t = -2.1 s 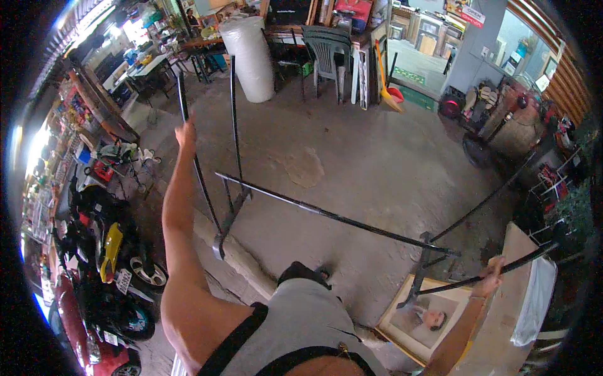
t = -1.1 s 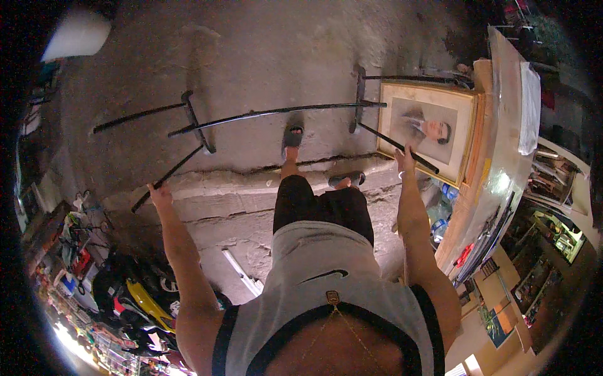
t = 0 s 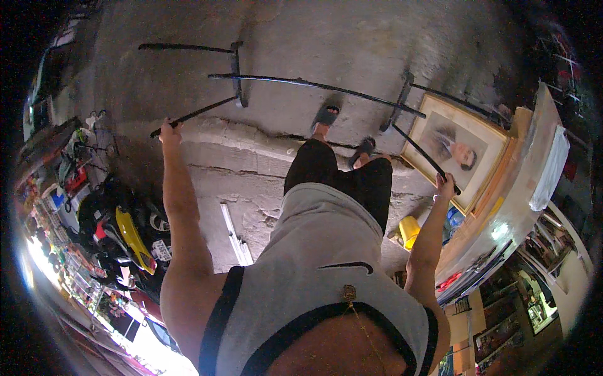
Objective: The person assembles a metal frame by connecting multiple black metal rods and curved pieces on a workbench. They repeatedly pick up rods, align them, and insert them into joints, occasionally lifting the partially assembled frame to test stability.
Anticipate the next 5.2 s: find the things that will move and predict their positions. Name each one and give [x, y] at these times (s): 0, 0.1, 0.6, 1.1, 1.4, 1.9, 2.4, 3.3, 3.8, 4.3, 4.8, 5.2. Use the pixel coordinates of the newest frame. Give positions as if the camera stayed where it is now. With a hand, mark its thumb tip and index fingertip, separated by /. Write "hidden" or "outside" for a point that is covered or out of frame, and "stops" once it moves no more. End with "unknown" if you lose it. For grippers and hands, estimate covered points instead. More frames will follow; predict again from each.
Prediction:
black metal rack base: [318, 86] [317, 84] [303, 84] [277, 82] [292, 73] [294, 67] [298, 73] [364, 93] [398, 109] [385, 103] [374, 96] [322, 79]
left hand: [171, 115]/[172, 119] [166, 117]/[170, 119] [178, 120]/[183, 119] [251, 107]/[238, 111] [245, 96]/[235, 93] [239, 99]/[235, 93] [242, 100]/[231, 95] [343, 76]/[340, 65] [408, 117]/[409, 107] [406, 114]/[401, 105] [405, 111]/[402, 103] [397, 110]/[398, 97]
right hand: [447, 171]/[448, 172] [448, 173]/[447, 174] [346, 121]/[350, 115] [225, 83]/[224, 69] [221, 81]/[220, 79] [221, 81]/[220, 80] [212, 76]/[218, 77] [405, 170]/[412, 176] [431, 157]/[424, 157] [431, 156]/[426, 158] [424, 153]/[423, 152] [415, 144]/[421, 152]

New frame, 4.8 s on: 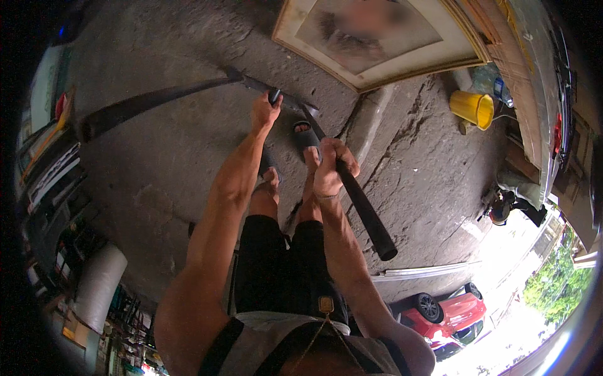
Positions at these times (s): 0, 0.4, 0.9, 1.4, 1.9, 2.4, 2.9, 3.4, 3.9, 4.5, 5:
black metal rack base: [264, 118] [229, 195] [214, 194] stops
black rod with hooked end: hidden hidden [571, 123] [571, 123] [571, 123] [571, 123] [569, 118] [591, 165] hidden hidden hidden
left hand: [281, 95]/[269, 94] [277, 109]/[262, 95] [238, 207]/[223, 196] [509, 132]/[503, 122] [557, 151]/[555, 144] [558, 182]/[557, 177] [575, 167]/[583, 159] [586, 172]/[590, 171] [492, 298]/[474, 303] [408, 330]/[396, 325] [281, 365]/[274, 365]
right hand: [326, 142]/[323, 145] [307, 149]/[327, 136] [405, 215]/[404, 212] [485, 219]/[480, 217] [548, 182]/[546, 180] [557, 111]/[559, 105] [569, 139]/[569, 131] unknown

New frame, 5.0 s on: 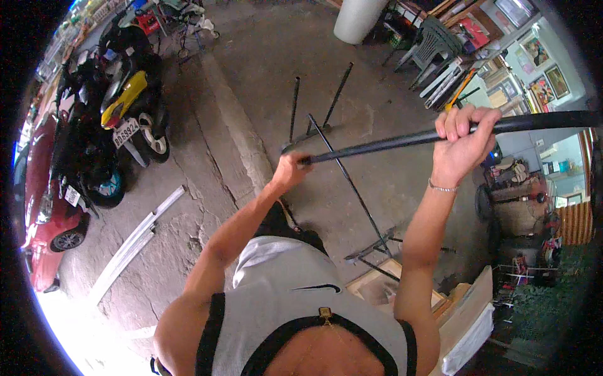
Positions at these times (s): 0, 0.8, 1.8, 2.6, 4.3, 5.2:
black rod with hooked end: [462, 130] [376, 20] [364, 21] [367, 26] outside outside
left hand: [311, 166]/[309, 156] [306, 90]/[304, 84] [307, 97]/[303, 93] [308, 95]/[304, 91] [329, 166]/[331, 166] outside
right hand: [498, 110]/[475, 123] outside outside outside outside outside

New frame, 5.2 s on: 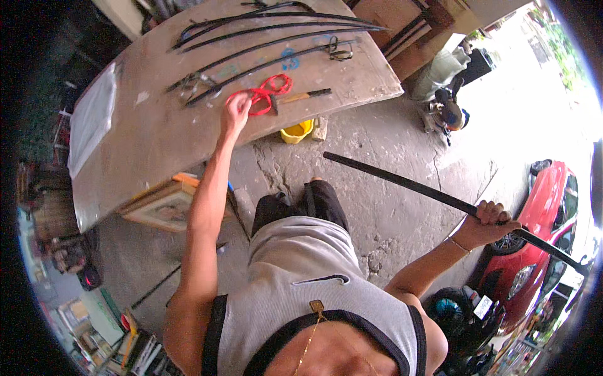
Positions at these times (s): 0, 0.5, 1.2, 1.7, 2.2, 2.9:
black rod with hooked end: [466, 208] [474, 114] outside outside outside outside
straight black rod: [253, 70] [271, 63] [94, 73] [118, 101] [199, 101] [211, 119]
left hand: [248, 104]/[244, 98] [279, 58]/[275, 54] [49, 92]/[83, 72] [132, 161]/[142, 164] [187, 167]/[188, 169] [173, 194]/[166, 189]
right hand: [519, 227]/[499, 223] [534, 134]/[515, 126] outside outside outside outside

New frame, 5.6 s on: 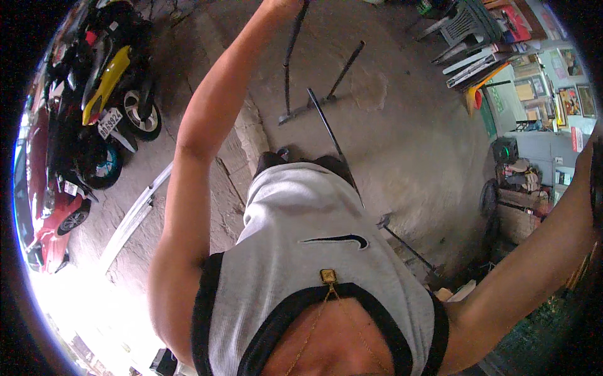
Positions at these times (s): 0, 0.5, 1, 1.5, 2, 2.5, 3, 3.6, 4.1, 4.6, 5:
straight black rod: [301, 14] [295, 4] [295, 5] [293, 13] [287, 4] [287, 5] [285, 8] [297, 1] outside outside outside
left hand: outside outside outside outside [270, 24]/[288, 29] [278, 56]/[274, 48] [288, 65]/[280, 54] [288, 66]/[283, 58] stops

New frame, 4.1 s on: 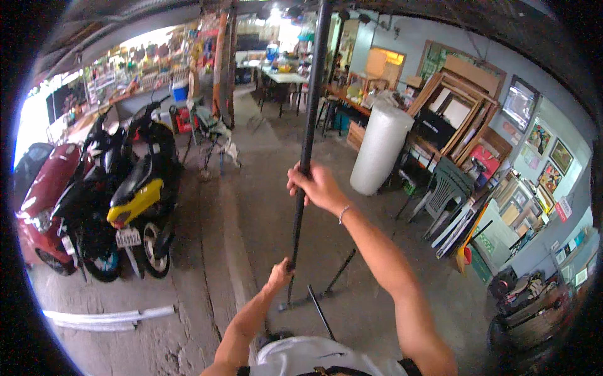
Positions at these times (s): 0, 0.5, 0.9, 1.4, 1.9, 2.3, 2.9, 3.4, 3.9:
black rod with hooked end: [321, 42] [334, 33] [351, 32] hidden hidden hidden hidden hidden hidden
straight black rod: [303, 179] [307, 178] [316, 177] [335, 201] [410, 237] [452, 257] [468, 281] [479, 287] [489, 284]
left hand: [294, 271]/[290, 264] [297, 268]/[292, 260] [296, 270]/[292, 263] [297, 273]/[294, 267] [297, 282]/[296, 278] [293, 289]/[293, 282] [294, 290]/[287, 282] [281, 295]/[275, 283] [289, 298]/[282, 286]
right hand: [290, 173]/[293, 178] [295, 169]/[300, 164] [296, 175]/[310, 175] [353, 139]/[361, 145] unknown

